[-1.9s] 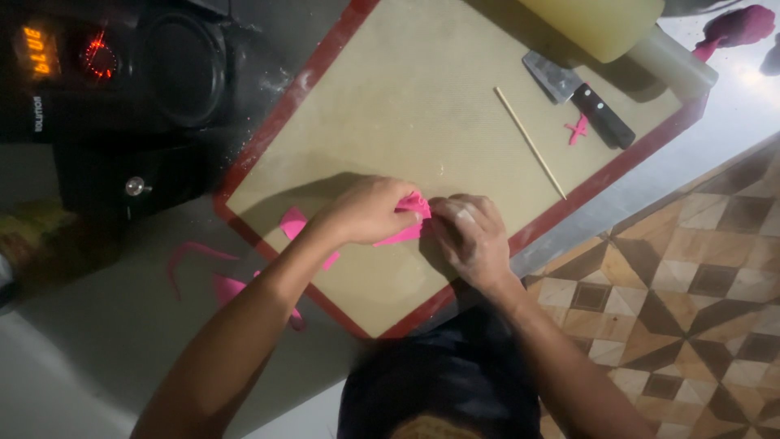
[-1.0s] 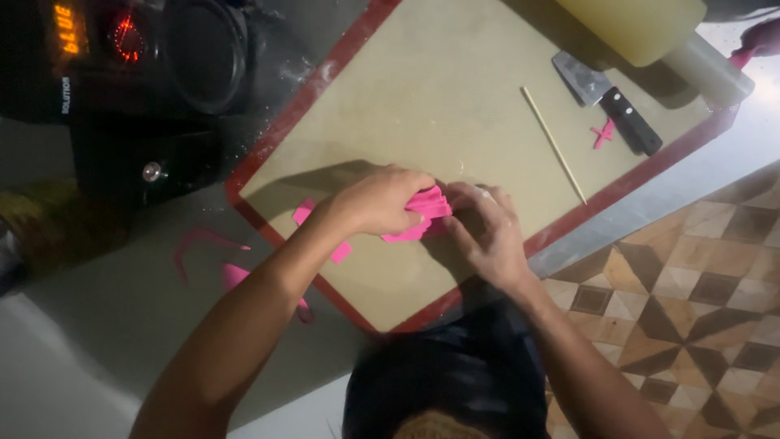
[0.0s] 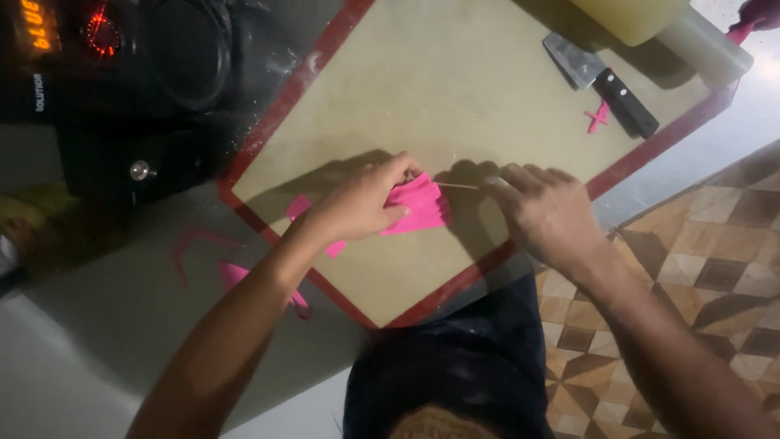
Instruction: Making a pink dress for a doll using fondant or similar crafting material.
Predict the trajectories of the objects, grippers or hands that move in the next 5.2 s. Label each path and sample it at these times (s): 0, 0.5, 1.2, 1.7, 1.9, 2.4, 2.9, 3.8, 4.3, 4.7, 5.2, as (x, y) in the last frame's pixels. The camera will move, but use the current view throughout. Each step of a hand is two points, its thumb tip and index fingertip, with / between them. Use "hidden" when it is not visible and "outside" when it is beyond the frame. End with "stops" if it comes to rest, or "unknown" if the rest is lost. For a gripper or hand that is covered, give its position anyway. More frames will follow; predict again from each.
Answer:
pleated pink fondant skirt: (416, 206) (415, 208) (414, 211) (416, 210) (414, 209) (413, 225) (423, 243) (403, 279) (414, 281) stops
thin wooden skewer: (469, 187) (459, 193) (454, 203) (449, 196) (449, 199) (448, 217) (452, 243) (491, 195) stops
left hand: (403, 208)/(416, 175) (404, 211)/(419, 181) (401, 217)/(419, 188) (402, 214)/(421, 177) (401, 213)/(420, 171) (402, 230)/(423, 186) (419, 250)/(440, 198) (404, 284)/(385, 248) (418, 279)/(397, 243) stops
right hand: (507, 197)/(490, 180) (498, 192)/(473, 183) (475, 205)/(469, 193) (454, 200)/(448, 186) (462, 200)/(453, 191) (489, 228)/(453, 213) (476, 250)/(460, 236) (437, 299)/(419, 273) (441, 301)/(426, 273) (438, 300)/(426, 269) (437, 299)/(426, 261)

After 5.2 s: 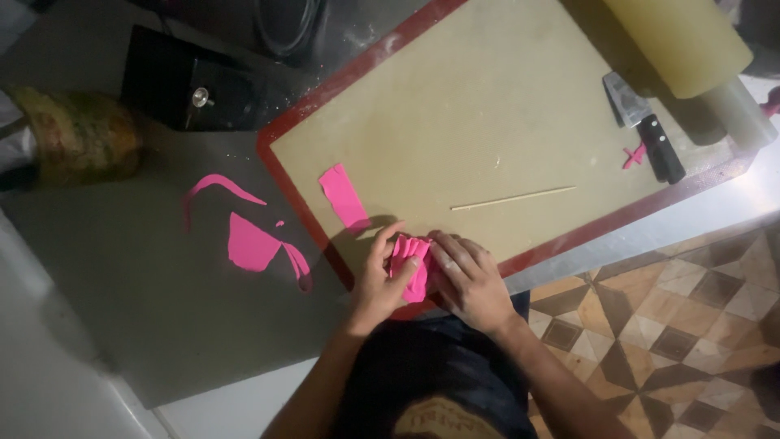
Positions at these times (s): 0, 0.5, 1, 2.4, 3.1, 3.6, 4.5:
left hand: (417, 259)/(403, 222) (418, 259)/(405, 224) (416, 259)/(402, 223) (411, 280)/(391, 233) (412, 278)/(395, 236) (414, 275)/(399, 237) (409, 271)/(395, 238)
right hand: (431, 285)/(433, 244) (434, 278)/(431, 244) (437, 290)/(427, 250) (436, 292)/(428, 274) stops

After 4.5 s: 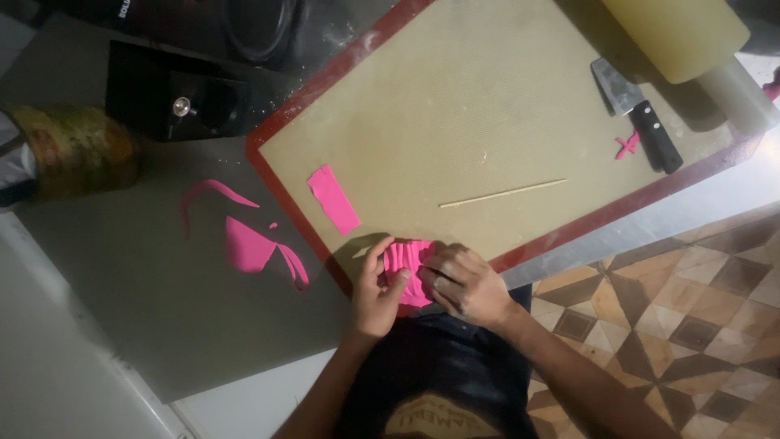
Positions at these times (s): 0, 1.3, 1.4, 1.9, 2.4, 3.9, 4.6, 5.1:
left hand: (406, 272)/(391, 239) (408, 279)/(393, 238) (407, 279)/(392, 238) (408, 274)/(392, 238) (408, 272)/(391, 237) (415, 287)/(384, 233) (413, 282)/(385, 237) (420, 289)/(386, 238)
right hand: (430, 289)/(420, 270) (438, 295)/(424, 277) (437, 294)/(420, 271) (436, 295)/(417, 262) (434, 289)/(416, 253) (450, 298)/(428, 279) (431, 314)/(408, 267) (431, 313)/(410, 266)

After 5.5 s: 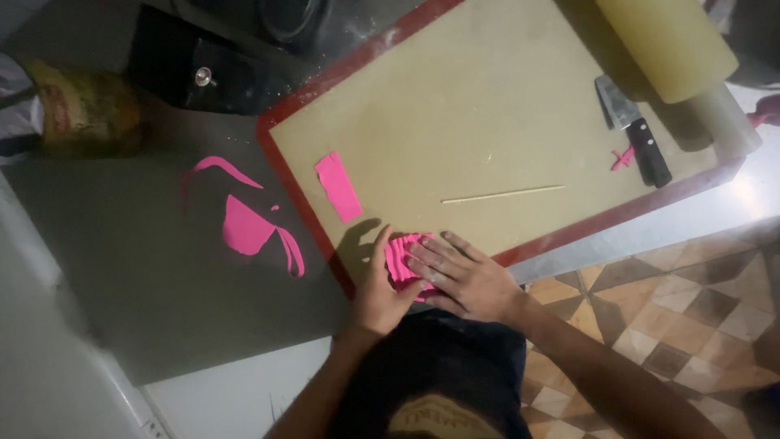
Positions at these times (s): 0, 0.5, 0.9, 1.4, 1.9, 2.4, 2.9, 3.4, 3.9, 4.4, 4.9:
pleated pink fondant skirt: (407, 262) (423, 256) (429, 238) (410, 209) (408, 205) (409, 207) (415, 219) (429, 233) (424, 245) (406, 216) (404, 224)
thin wooden skewer: (502, 194) (502, 194) (502, 194) (502, 194) (502, 194) (502, 194) (502, 194) (476, 161) (479, 170) (475, 276) (402, 253)
left hand: (426, 284)/(391, 225) (417, 268)/(424, 204) (412, 221)/(451, 195) (403, 204)/(392, 173) (402, 208)/(389, 179) (402, 205)/(388, 181) (400, 205)/(397, 185) (400, 225)/(391, 211) (411, 246)/(403, 229) (394, 229)/(389, 211) (400, 220)/(388, 226)
right hand: (427, 302)/(410, 259) (431, 291)/(419, 235) (462, 285)/(452, 264) (445, 239)/(436, 210) (423, 202)/(415, 176) (409, 211)/(408, 189) (453, 199)/(447, 182) (497, 179)/(487, 158) (505, 186)/(505, 155) (466, 291)/(469, 281) (399, 270)/(408, 259)

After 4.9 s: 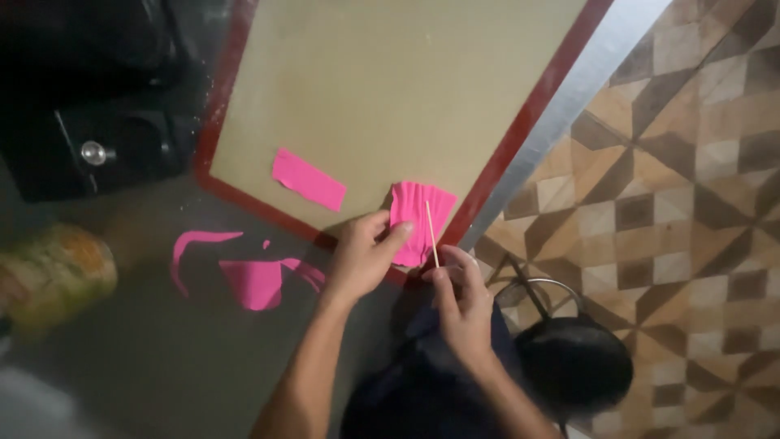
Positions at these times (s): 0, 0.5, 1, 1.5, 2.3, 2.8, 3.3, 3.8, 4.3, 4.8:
pleated pink fondant skirt: (418, 221) (416, 223) (411, 219) (407, 217) (401, 212) (405, 203) (403, 203) (402, 205) (403, 203) (413, 196)
thin wooden skewer: (434, 248) (436, 237) (439, 246) (441, 246) (443, 253) (446, 254) (475, 259) (465, 163) (469, 157) (469, 157)
left hand: (410, 223)/(403, 229) (412, 225)/(416, 227) (412, 229)/(411, 213) (410, 229)/(409, 213) (411, 235)/(403, 209) (413, 229)/(404, 200) (408, 227)/(399, 196) (392, 231)/(380, 179) (395, 230)/(377, 176) (403, 234)/(377, 190)
right hand: (438, 271)/(444, 249) (429, 264)/(433, 250) (432, 285)/(433, 264) (433, 285)/(433, 262) (444, 299)/(441, 273) (445, 296)/(443, 269) (463, 298)/(464, 272) (434, 249)/(439, 228) (400, 261)/(401, 240) (419, 257)/(427, 230)

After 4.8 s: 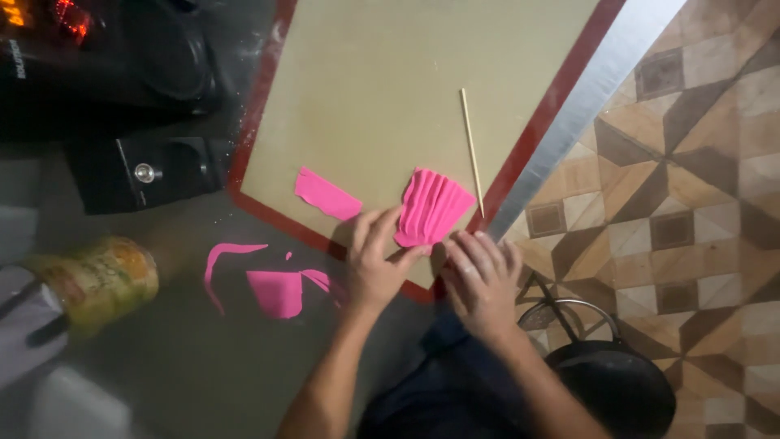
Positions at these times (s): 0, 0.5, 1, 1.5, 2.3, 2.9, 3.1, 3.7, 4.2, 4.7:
pleated pink fondant skirt: (431, 209) (451, 197) (467, 186) (459, 194) (423, 140) (427, 127) (427, 127) (433, 118) (421, 128) (415, 131)
thin wooden skewer: (473, 154) (473, 154) (416, 120) (333, 70) stops
left hand: (426, 246)/(398, 204) (477, 276)/(432, 225) (499, 278)/(455, 225) (503, 240)/(458, 222) (380, 125)/(382, 116) (459, 176)/(408, 150) (456, 166)/(414, 147) (434, 165)/(406, 153) (397, 126)/(378, 108) (404, 121)/(395, 103)
right hand: (445, 271)/(449, 241) (474, 214)/(510, 160) (510, 143)/(486, 101) (439, 145)/(422, 144) (420, 80)/(405, 76) (479, 147)/(435, 126) (473, 142)/(431, 134) (495, 138)/(453, 108) (413, 105)/(382, 93) (403, 106)/(386, 93)

